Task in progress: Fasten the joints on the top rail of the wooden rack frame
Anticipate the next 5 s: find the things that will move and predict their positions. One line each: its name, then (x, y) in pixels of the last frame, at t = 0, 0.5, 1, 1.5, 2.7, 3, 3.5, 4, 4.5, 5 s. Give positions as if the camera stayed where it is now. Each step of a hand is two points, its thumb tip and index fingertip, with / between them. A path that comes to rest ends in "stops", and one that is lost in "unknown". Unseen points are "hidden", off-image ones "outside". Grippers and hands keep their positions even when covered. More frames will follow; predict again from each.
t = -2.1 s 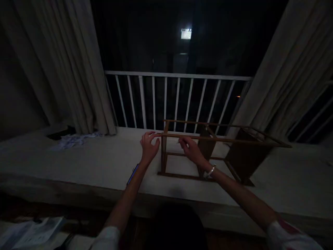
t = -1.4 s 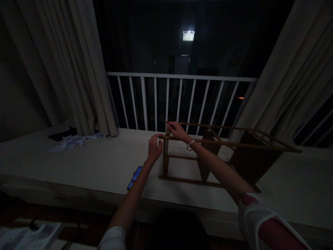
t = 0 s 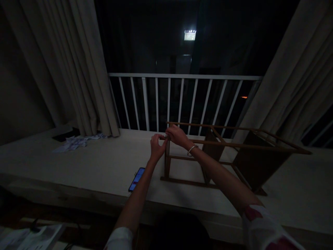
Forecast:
small metal hex key: (167, 134) (168, 132) (170, 130) (171, 128) (165, 128) stops
right hand: (168, 134)/(168, 135) (167, 133)/(167, 135) (167, 134)/(167, 135) (172, 124)/(172, 125) (167, 128)/(169, 129) (166, 128)/(168, 130) (165, 130)/(166, 131) (166, 130)/(165, 131) (166, 131)/(166, 131) (167, 132)/(168, 132)

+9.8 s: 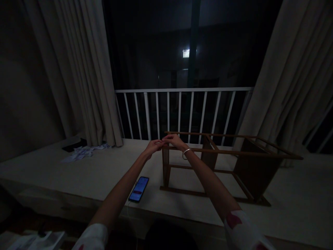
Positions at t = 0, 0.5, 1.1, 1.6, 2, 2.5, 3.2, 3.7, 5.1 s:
left hand: (165, 143)/(165, 144) (164, 143)/(166, 144) (165, 140)/(165, 141) (171, 137)/(165, 138) (173, 141)/(179, 138) (174, 142)/(177, 140) (162, 145)/(162, 144) (164, 143)/(164, 144) (165, 144)/(164, 144)

